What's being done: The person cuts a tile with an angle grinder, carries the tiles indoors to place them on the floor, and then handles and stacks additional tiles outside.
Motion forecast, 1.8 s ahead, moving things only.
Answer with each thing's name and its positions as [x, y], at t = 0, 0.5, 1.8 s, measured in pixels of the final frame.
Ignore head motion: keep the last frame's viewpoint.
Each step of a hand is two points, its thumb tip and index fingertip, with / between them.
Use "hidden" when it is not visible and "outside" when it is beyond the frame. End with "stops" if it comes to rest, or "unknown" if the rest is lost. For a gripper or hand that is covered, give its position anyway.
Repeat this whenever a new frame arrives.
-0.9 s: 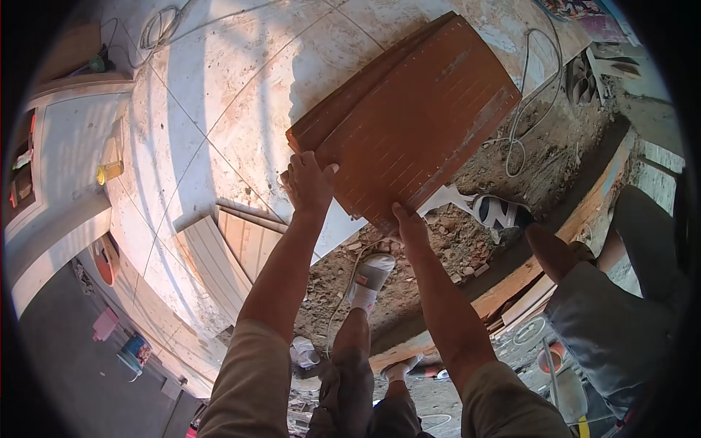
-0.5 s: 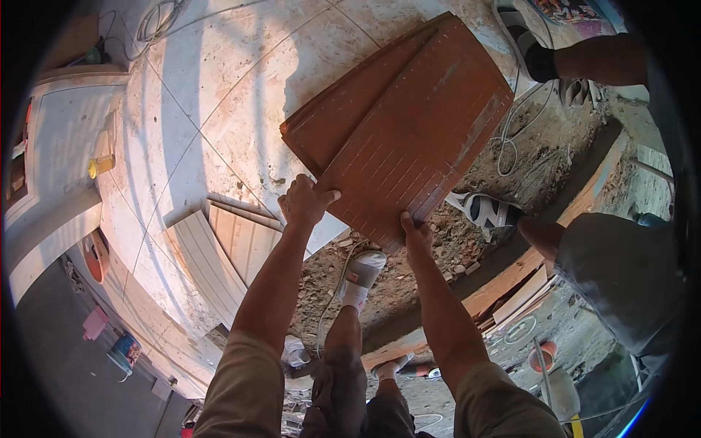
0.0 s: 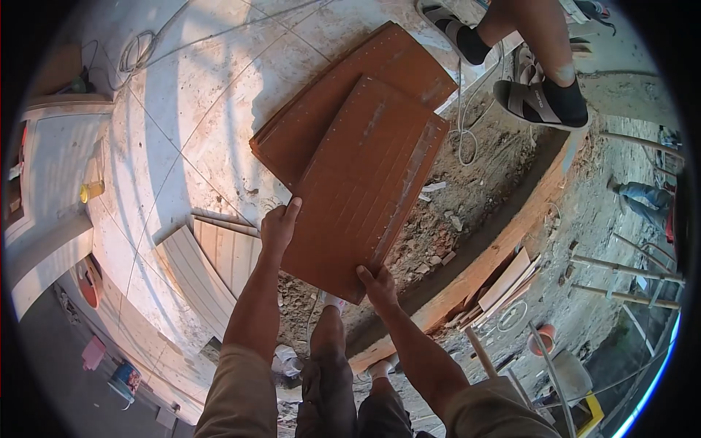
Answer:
large tile with brown back and beige striped face: [365, 186] [385, 297] [454, 352]
left hand: [299, 200]/[292, 220] [336, 353]/[317, 356] [441, 334]/[425, 338]
right hand: [361, 266]/[367, 266] [413, 345]/[395, 346] [464, 381]/[451, 374]

